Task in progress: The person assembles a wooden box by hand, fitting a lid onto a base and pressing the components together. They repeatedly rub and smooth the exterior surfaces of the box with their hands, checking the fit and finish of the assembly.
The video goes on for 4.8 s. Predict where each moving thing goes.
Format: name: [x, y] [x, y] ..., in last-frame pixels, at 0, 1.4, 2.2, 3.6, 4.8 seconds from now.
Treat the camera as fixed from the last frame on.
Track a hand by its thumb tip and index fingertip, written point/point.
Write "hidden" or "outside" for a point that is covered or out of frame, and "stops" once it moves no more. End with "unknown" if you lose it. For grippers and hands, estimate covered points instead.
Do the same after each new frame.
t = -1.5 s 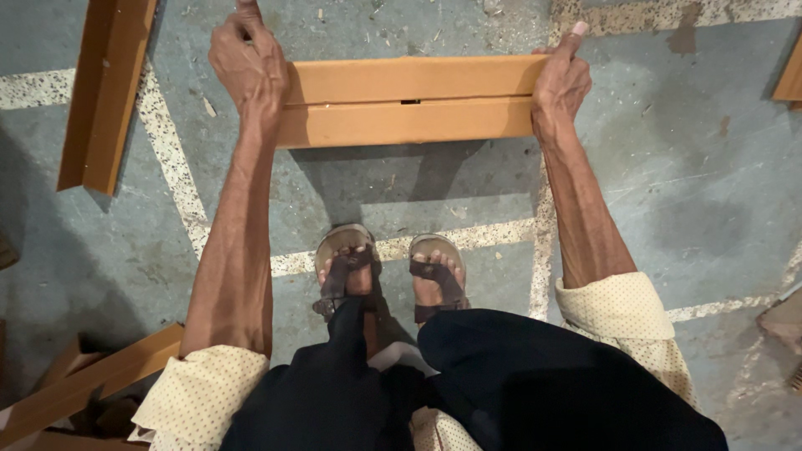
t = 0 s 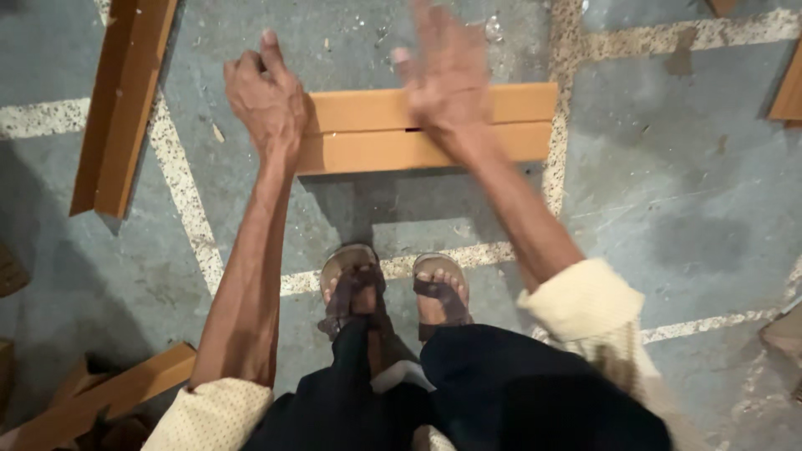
long orange-brown cardboard box: [420, 128] [405, 133] [430, 138] [413, 158] [409, 168]
left hand: [268, 33]/[272, 70] [342, 28]/[300, 16] [266, 53]/[264, 59] [281, 153]/[260, 122] [377, 110]/[359, 80]
right hand: [398, 56]/outside [527, 44]/[517, 30] [351, 81]/[355, 46] [564, 131]/[560, 128] [489, 112]/[518, 73]

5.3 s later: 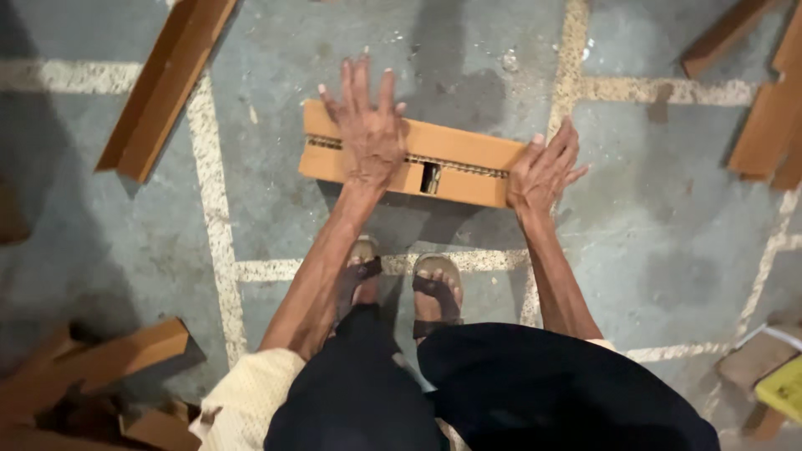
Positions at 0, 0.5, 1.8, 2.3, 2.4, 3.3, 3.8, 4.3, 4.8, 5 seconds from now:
long orange-brown cardboard box: [420, 157] [432, 161] [442, 159] [437, 156] [439, 158] [438, 153] [430, 178] [423, 183] [434, 194] [427, 194]
left hand: [400, 106]/[387, 74] [479, 122]/[467, 81] [321, 69]/[315, 64] [316, 69]/[310, 67] [315, 70]/[310, 69] [264, 111]/[304, 117] [346, 163]/[326, 161] [413, 192]/[421, 139] [416, 193]/[422, 156] [412, 199]/[419, 157]
right hand: [531, 133]/[561, 109] [496, 130]/[518, 101] [420, 118]/[439, 83] [389, 129]/[407, 84] [413, 124]/[438, 82] [600, 180]/[569, 174] [533, 181]/[533, 212] [512, 146]/[513, 129] [450, 140]/[458, 99] [522, 144]/[541, 114]

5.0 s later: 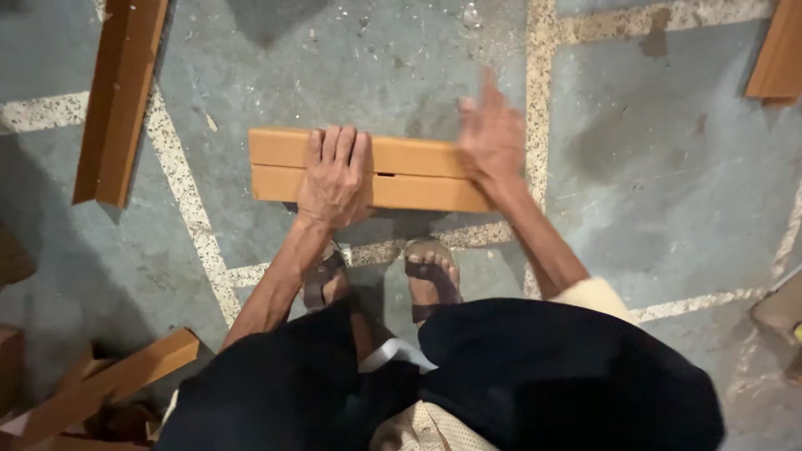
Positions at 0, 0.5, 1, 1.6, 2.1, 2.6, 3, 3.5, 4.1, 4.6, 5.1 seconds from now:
long orange-brown cardboard box: [378, 172] [384, 167] [379, 166] [377, 161] [387, 162] [383, 168] [385, 161] [386, 162] [383, 163] [388, 158] [379, 166]
left hand: [362, 180]/[360, 134] [367, 176]/[359, 131] [367, 164]/[360, 126] [363, 173]/[354, 122] [442, 152]/[418, 97] [307, 97]/[246, 65] [417, 146]/[386, 91] [346, 118]/[297, 73] [278, 106]/[224, 87] [416, 147]/[392, 101] [236, 99]/[192, 86]
right hand: [468, 104]/[490, 66] [373, 99]/[383, 51] [476, 108]/[491, 72] [396, 147]/[406, 127] [405, 151]/[421, 136] [411, 143]/[415, 136] [410, 147]/[415, 132] [414, 141]/[418, 134] stops

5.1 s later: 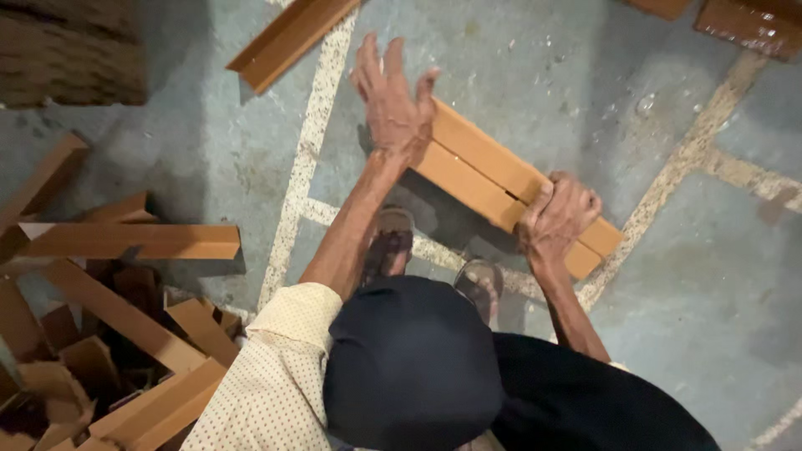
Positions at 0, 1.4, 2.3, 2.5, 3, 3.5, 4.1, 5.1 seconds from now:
left hand: [432, 72]/[397, 42] [447, 42]/[416, 14] [478, 54]/[445, 17] [452, 40]/[424, 18] [578, 150]/[571, 106] [450, 38]/[418, 8] [499, 103]/[480, 42] [475, 78]/[455, 18]

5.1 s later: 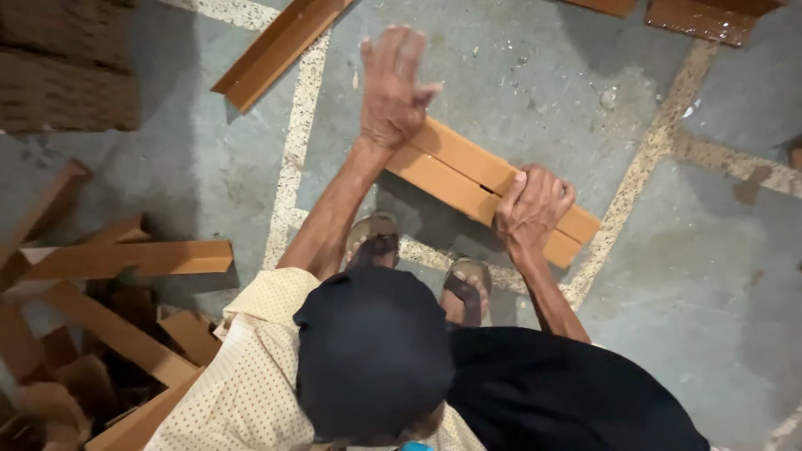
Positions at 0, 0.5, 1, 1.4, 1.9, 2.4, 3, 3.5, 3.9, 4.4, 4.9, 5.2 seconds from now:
left hand: [443, 86]/[419, 32] [482, 127]/[464, 73] [421, 74]/[391, 26] [497, 155]/[494, 103] [421, 67]/[399, 38] [472, 229]/[495, 143] [468, 187]/[490, 153] [466, 187]/[488, 152] [467, 191]/[492, 150] [471, 198]/[495, 151] [467, 184]/[491, 151] [467, 183]/[492, 150]
right hand: [520, 174]/[520, 173] [522, 177]/[522, 174] [521, 174]/[521, 172] [519, 175]/[519, 170] [520, 176]/[519, 174] [531, 170]/[529, 164] [549, 175]/[565, 155] [598, 195]/[627, 178] [545, 170]/[573, 144] [619, 197]/[639, 179] [624, 199]/[646, 179] [532, 184]/[557, 154]

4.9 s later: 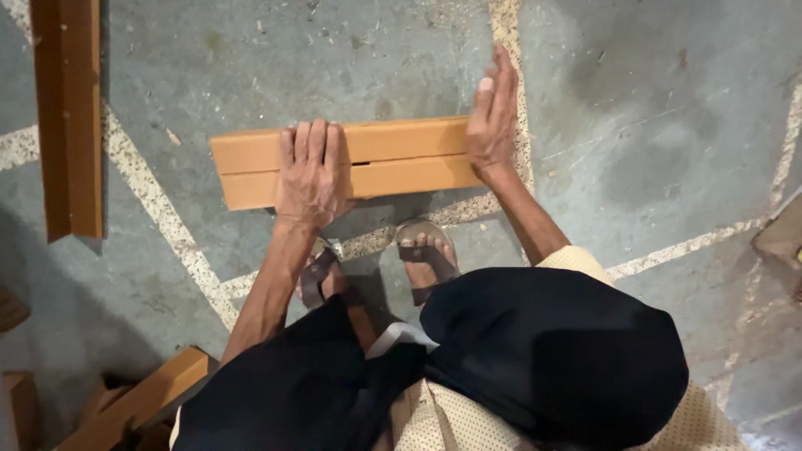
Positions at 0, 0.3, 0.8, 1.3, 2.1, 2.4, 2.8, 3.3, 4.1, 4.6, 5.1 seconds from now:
right hand: [483, 85]/[495, 46] [389, 130]/[390, 86] [459, 96]/[472, 53] [449, 88]/[469, 45] [483, 78]/[484, 42] [476, 77]/[476, 42] [481, 80]/[480, 39] [576, 84]/[577, 55] [490, 86]/[496, 48] [385, 115]/[395, 71] [440, 97]/[456, 56]

